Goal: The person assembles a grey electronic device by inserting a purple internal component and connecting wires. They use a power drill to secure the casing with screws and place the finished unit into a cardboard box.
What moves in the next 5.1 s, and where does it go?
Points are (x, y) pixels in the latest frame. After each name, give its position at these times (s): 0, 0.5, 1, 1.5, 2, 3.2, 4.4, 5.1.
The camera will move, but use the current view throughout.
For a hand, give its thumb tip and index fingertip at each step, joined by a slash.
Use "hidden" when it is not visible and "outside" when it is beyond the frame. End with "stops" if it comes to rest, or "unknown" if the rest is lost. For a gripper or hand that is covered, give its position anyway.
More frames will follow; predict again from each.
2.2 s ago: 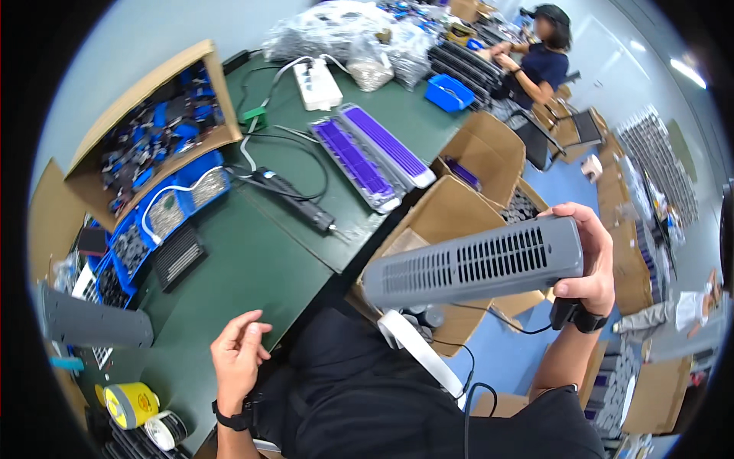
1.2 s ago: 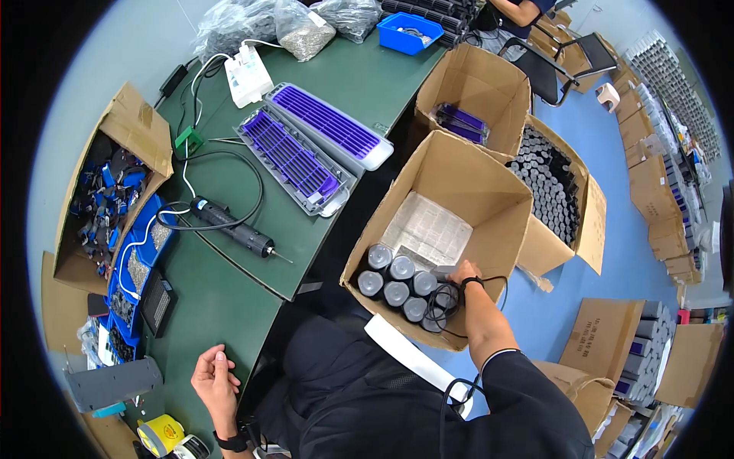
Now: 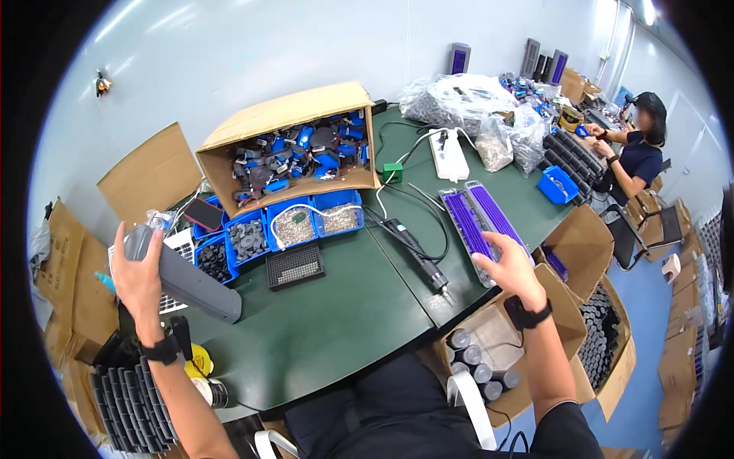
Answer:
grey fan housing with black rotor: (183, 279) (287, 338) (257, 346) stops
grey cover with purple grille: (470, 233) (470, 227) (371, 346) (357, 264) (363, 238) (364, 248) (350, 260) (345, 305)
left hand: (157, 237)/(121, 226) (224, 348)/(191, 317) (321, 392)/(279, 347) (346, 367)/(318, 339) (272, 320)/(275, 315) (268, 369)/(273, 361) (277, 367)/(276, 355) (277, 369)/(282, 372)
right hand: (475, 261)/(485, 238) (483, 256)/(489, 247) (440, 363)/(438, 335) (344, 352)/(362, 285) (317, 308)/(340, 257) (315, 320)/(341, 272) (305, 318)/(320, 271) (292, 377)/(295, 284)

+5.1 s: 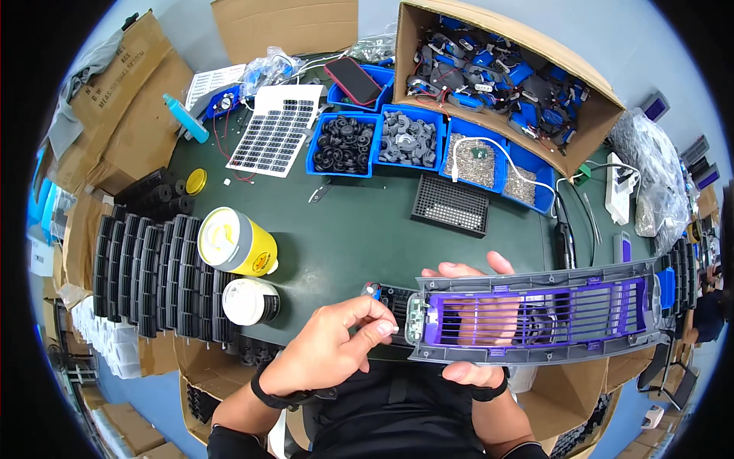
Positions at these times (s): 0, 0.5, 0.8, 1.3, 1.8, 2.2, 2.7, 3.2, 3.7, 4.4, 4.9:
grey cover with purple grille: (539, 316) (537, 316) (531, 320) (530, 334) (533, 327) (533, 318) (536, 331) (535, 334) (537, 328) (533, 315) (534, 315)
left hand: (388, 327)/(389, 329) (391, 334)/(397, 334) (404, 341)/(402, 342) (404, 342)/(401, 344) (414, 340)/(413, 341) (406, 334)/(408, 332) (406, 341)/(407, 341) (407, 341)/(408, 339) (411, 340)/(412, 339) (357, 317)/(355, 300) (387, 313)/(390, 304)
right hand: (447, 380)/(492, 250) (434, 388)/(482, 256) (432, 403)/(480, 256) (418, 407)/(467, 271) (435, 410)/(475, 275) (440, 402)/(476, 265) (437, 411)/(469, 279) (437, 414)/(472, 282) (445, 412)/(477, 278) (432, 399)/(471, 270) (430, 394)/(469, 266)

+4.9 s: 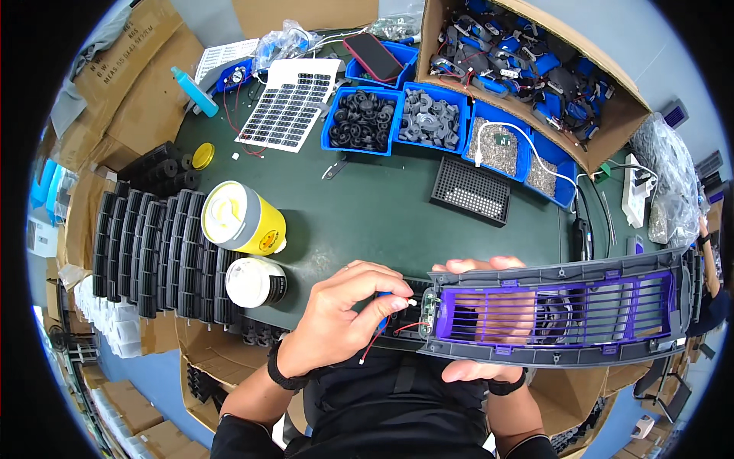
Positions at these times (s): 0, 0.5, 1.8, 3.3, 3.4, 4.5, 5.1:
grey cover with purple grille: (556, 313) (554, 315) (549, 336) (546, 283) (546, 283) (540, 296) (542, 300)
left hand: (401, 301)/(405, 292) (410, 303)/(408, 299) (418, 306)/(423, 300) (394, 281)/(400, 294) (394, 284)/(399, 295) (404, 307)/(409, 303) (395, 301)/(409, 299)
right hand: (443, 390)/(493, 257) (435, 386)/(488, 259) (427, 383)/(483, 258) (455, 366)/(480, 240) (452, 365)/(480, 241) (445, 388)/(472, 254) (445, 390)/(471, 256)

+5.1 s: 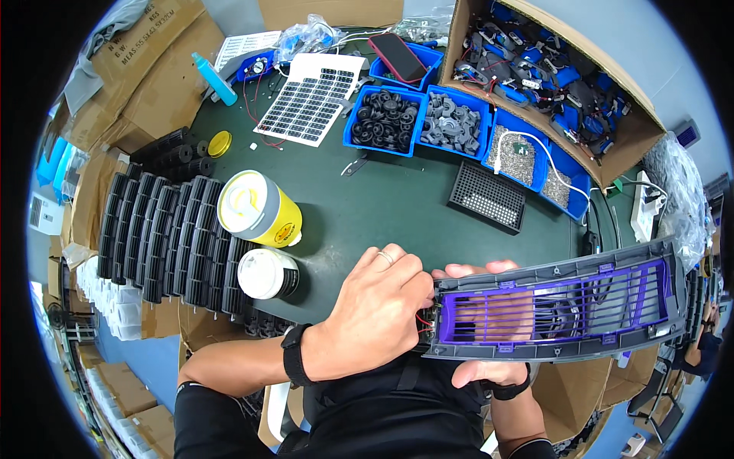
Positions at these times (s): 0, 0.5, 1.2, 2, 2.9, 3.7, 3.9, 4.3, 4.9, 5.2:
grey cover with purple grille: (554, 308) (551, 303) (557, 361) (502, 299) (479, 288) (485, 288) (480, 287) stops
white charging cable: (547, 154) (547, 154) (547, 154) (547, 154) (564, 156) (597, 272) (592, 269) stops
left hand: (409, 301)/(423, 300) (436, 298)/(420, 296) (508, 389)/(534, 360) (471, 314)/(503, 287) (499, 307)/(482, 282) (500, 313)/(486, 277) stops
right hand: (456, 391)/(488, 261) (462, 382)/(495, 256) (513, 340)/(501, 292) (562, 324)/(573, 311) (535, 201)/(538, 204) (564, 315)/(569, 310) (562, 314)/(567, 309) (563, 313)/(568, 308) (566, 313)/(571, 308) (569, 309)/(570, 306)

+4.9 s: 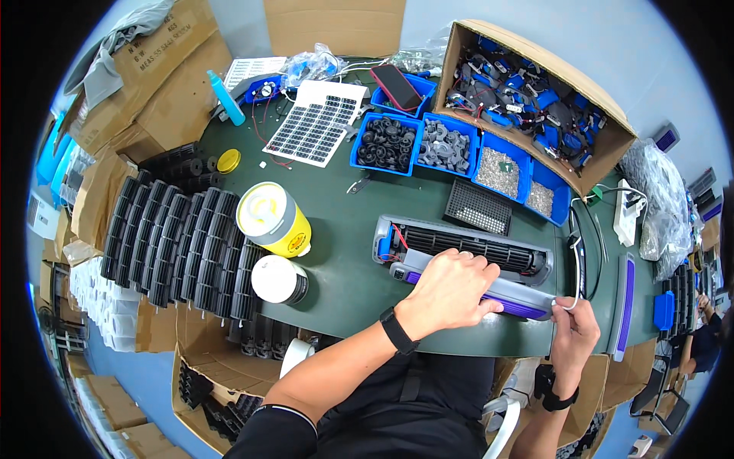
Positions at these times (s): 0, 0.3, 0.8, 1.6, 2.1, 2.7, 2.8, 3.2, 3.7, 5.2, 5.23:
grey fan housing with black rotor: (464, 243) (464, 243) (464, 243) (464, 243) (464, 243) (464, 243) (464, 243) (469, 254) (476, 181) (353, 185) (353, 185)
grey cover with purple grille: (473, 288) (475, 287) (476, 289) (455, 319) (449, 323) (451, 328) (444, 326) (439, 322) (456, 306) stops
white charging cable: (577, 258) (577, 258) (576, 260) (550, 264) stops
left hand: (495, 308)/(481, 282) (496, 307)/(481, 281) (497, 308)/(480, 285) (464, 340)/(470, 316) (460, 350)/(467, 324) (421, 293)/(433, 270) (426, 277)/(435, 245) (432, 284)/(451, 230) (426, 247)/(407, 190) (392, 292)/(395, 278) (393, 292)/(395, 279)
right hand: (557, 309)/(560, 304) (559, 306)/(559, 302) (563, 311)/(563, 309) (507, 367)/(528, 328) (544, 336)/(558, 325) (486, 383)/(499, 332) (487, 375)/(492, 329) (496, 362)/(484, 325) (509, 340)/(499, 312) (492, 358)/(501, 303) (492, 358)/(500, 303)

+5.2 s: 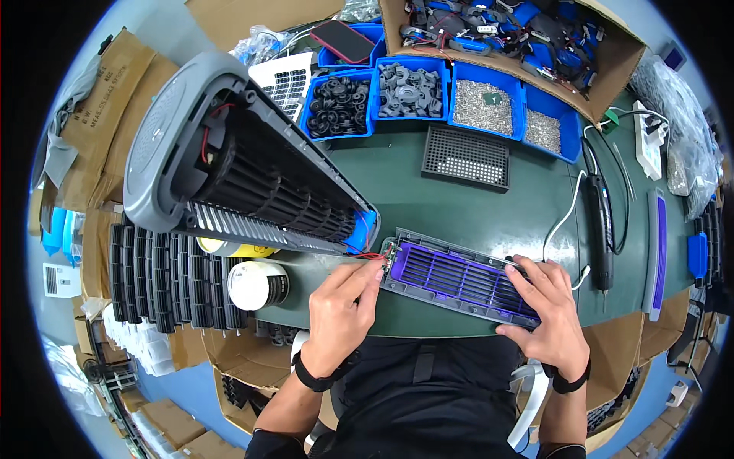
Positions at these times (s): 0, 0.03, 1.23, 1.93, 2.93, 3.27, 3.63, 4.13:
grey cover with purple grille: (461, 279) (461, 278) (470, 282) (475, 285) (485, 274) (482, 272) stops
white charging cable: (563, 220) (563, 220) (563, 220) (563, 220) (602, 227) (603, 233) (601, 230) (604, 219)
left hand: (376, 275)/(377, 259) (377, 275)/(377, 259) (373, 266)/(378, 264) (362, 271)/(365, 273) (538, 279)/(528, 274) (541, 278)/(530, 274) (544, 279)/(531, 278) (547, 275)/(531, 273)
right hand: (507, 334)/(509, 271) (507, 334)/(508, 272) (432, 308)/(398, 278) (426, 312)/(406, 275) (586, 292)/(592, 287) (585, 291)/(592, 290) (585, 289)/(590, 287) (590, 286)/(591, 281)

